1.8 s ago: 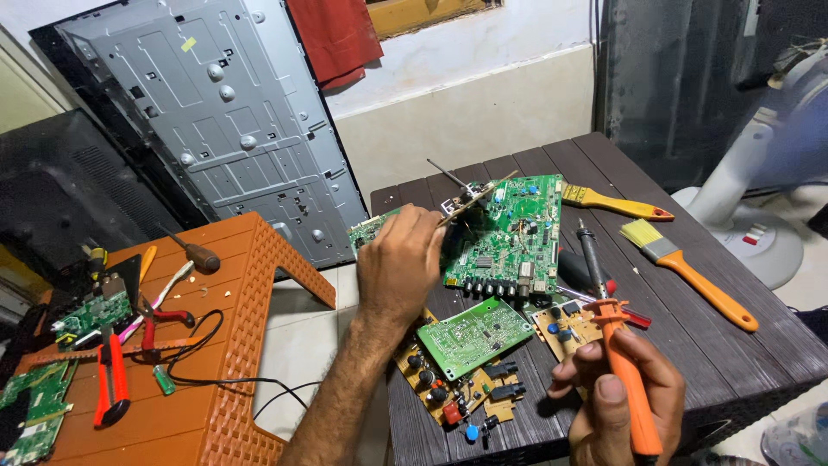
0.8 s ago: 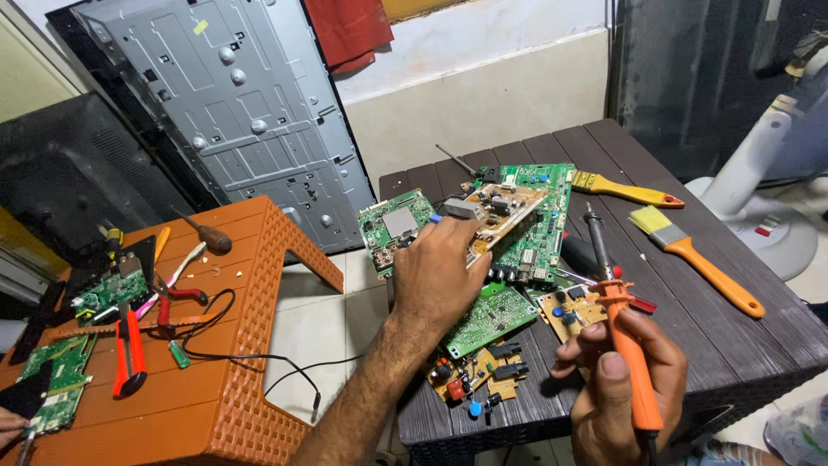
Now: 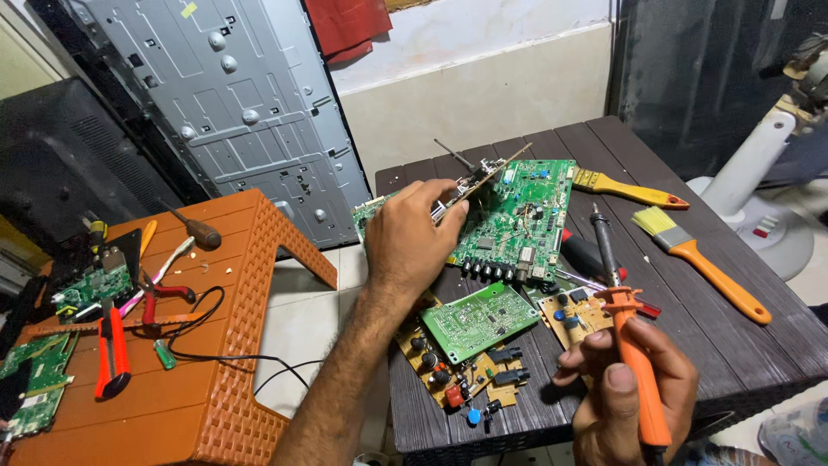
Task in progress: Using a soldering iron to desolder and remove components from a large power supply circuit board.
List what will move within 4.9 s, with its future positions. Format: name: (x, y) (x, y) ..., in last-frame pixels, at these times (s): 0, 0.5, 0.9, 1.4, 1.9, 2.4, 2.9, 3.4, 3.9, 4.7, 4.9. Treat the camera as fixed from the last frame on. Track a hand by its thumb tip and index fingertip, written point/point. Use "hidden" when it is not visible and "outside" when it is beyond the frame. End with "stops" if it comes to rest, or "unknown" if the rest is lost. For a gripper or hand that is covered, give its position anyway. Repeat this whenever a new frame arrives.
large brown and green power supply circuit board: (471, 188) (469, 188) (473, 185) (493, 204) (494, 228) (489, 197) (481, 203) (482, 195) (477, 199) stops
orange soldering iron: (622, 315) (622, 315) (624, 315) (628, 317) (638, 315) (638, 308) (662, 216) (638, 209) (622, 217) (614, 220) (614, 219)
left hand: (464, 205)/(454, 186) (463, 204)/(454, 192) (468, 196)/(460, 183) (485, 224)/(479, 219) (508, 283)/(503, 256) (474, 233)/(468, 213) (473, 242)/(473, 232) (471, 242)/(470, 232) (470, 239)/(468, 237) stops
right hand: (619, 372)/(637, 328) (618, 372)/(636, 329) (618, 374)/(638, 329) (623, 374)/(640, 329) (624, 376)/(652, 331) (627, 362)/(650, 320) (680, 222)/(660, 211) (653, 206)/(633, 204) (629, 213)/(613, 210) (620, 216)/(603, 216) (620, 216)/(604, 215)

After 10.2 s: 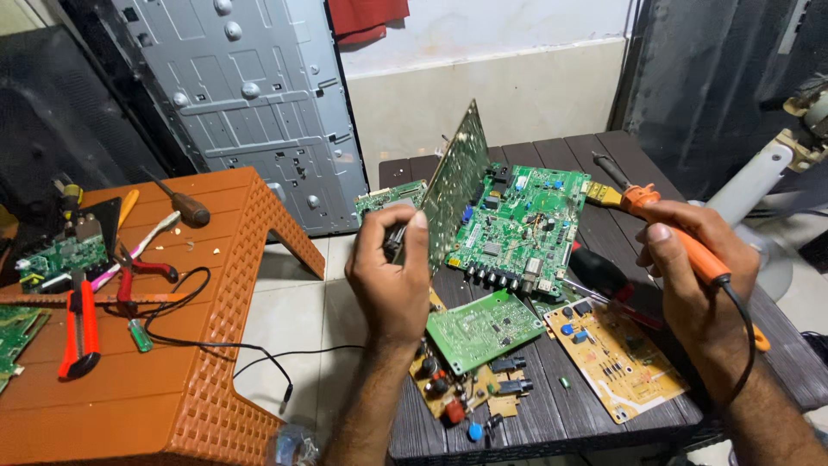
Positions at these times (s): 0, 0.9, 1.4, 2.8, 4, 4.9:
large brown and green power supply circuit board: (452, 185) (430, 206) (431, 207) (420, 207) (304, 312) (329, 331)
orange soldering iron: (649, 210) (646, 250) (626, 258) (619, 263) outside (702, 325)
left hand: (417, 218)/(417, 218) (376, 220)/(378, 221) (371, 221)/(372, 224) (357, 225)/(359, 228) (205, 361)/(206, 367) (233, 367)/(234, 366)
right hand: (656, 227)/(647, 210) (688, 247)/(653, 246) (654, 252)/(625, 254) (649, 259)/(621, 259) outside (723, 369)/(725, 342)

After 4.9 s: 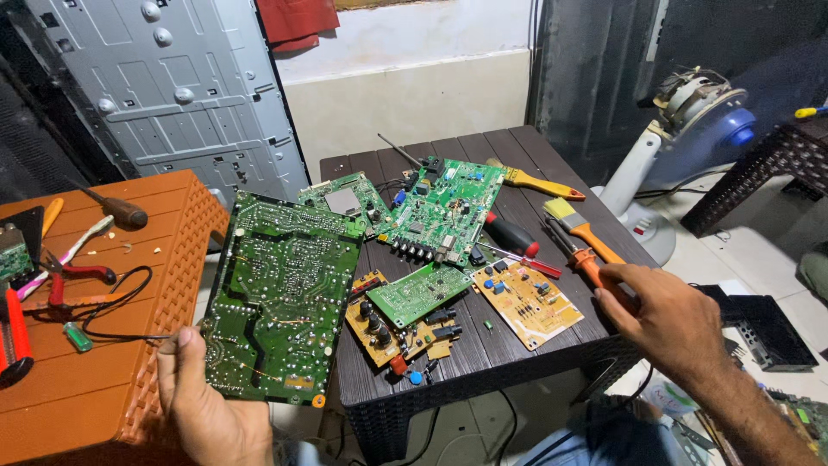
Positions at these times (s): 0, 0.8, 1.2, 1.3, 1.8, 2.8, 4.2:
large brown and green power supply circuit board: (281, 298) (309, 266) (323, 266) (322, 259) (301, 251) (337, 248) (391, 245)
orange soldering iron: (589, 265) (574, 266) (577, 267) (582, 268) (690, 437) hidden hidden
left hand: (189, 334)/(190, 334) (217, 298)/(215, 302) (228, 292)/(233, 299) (226, 293)/(231, 300) (210, 288)/(207, 292) (250, 276)/(253, 281) (300, 245)/(303, 244)
right hand: (604, 296)/(606, 277) (591, 291)/(595, 274) (595, 297)/(595, 266) (599, 297)/(598, 264) (738, 462)/(715, 424) (527, 393)/(533, 390) (526, 445)/(519, 439)

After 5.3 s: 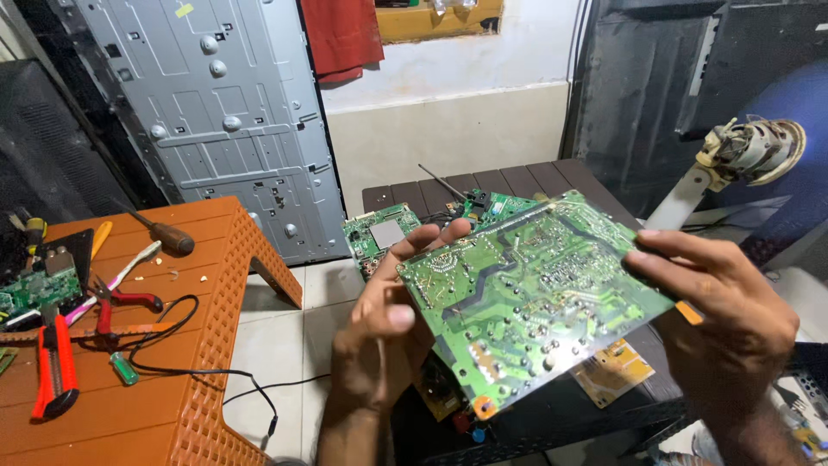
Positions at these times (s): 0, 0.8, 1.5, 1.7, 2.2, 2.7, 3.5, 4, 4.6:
large brown and green power supply circuit board: (537, 298) (539, 321) (571, 262) (575, 224) (568, 273) (574, 283) (630, 252) (605, 212) (493, 208)
left hand: (409, 319)/(437, 231) (428, 358)/(446, 302) (381, 379)/(476, 284) (428, 348)/(480, 286) (420, 320)/(432, 279) (503, 372)/(506, 352) (488, 357)/(491, 355) (438, 315)/(387, 245) (455, 282)/(428, 236)
right hand: (638, 281)/(639, 258) (639, 302)/(648, 287) (660, 313)/(657, 290) (656, 284)/(647, 271) (640, 301)/(613, 275) (646, 321)/(620, 291) (651, 322)/(638, 322) (652, 277)/(633, 233) (546, 271)/(540, 279)

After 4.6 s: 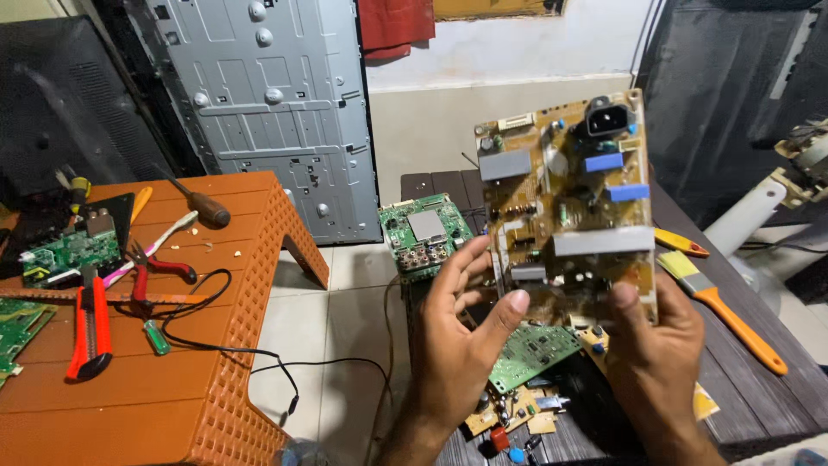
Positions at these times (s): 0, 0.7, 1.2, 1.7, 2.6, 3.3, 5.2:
large brown and green power supply circuit board: (567, 210) (548, 238) (504, 270) (501, 290) (547, 252) (532, 266) (509, 280)
left hand: (525, 293)/(489, 235) (572, 322)/(491, 217) (538, 340)/(485, 233) (534, 360)/(500, 247) (503, 288)/(488, 286) (488, 287)/(473, 302) (473, 329)/(460, 281)
right hand: (620, 287)/(606, 294) (556, 326)/(565, 290) (565, 331)/(565, 301) (566, 342)/(570, 305) (619, 323)/(611, 302) (611, 299)/(600, 321) unknown

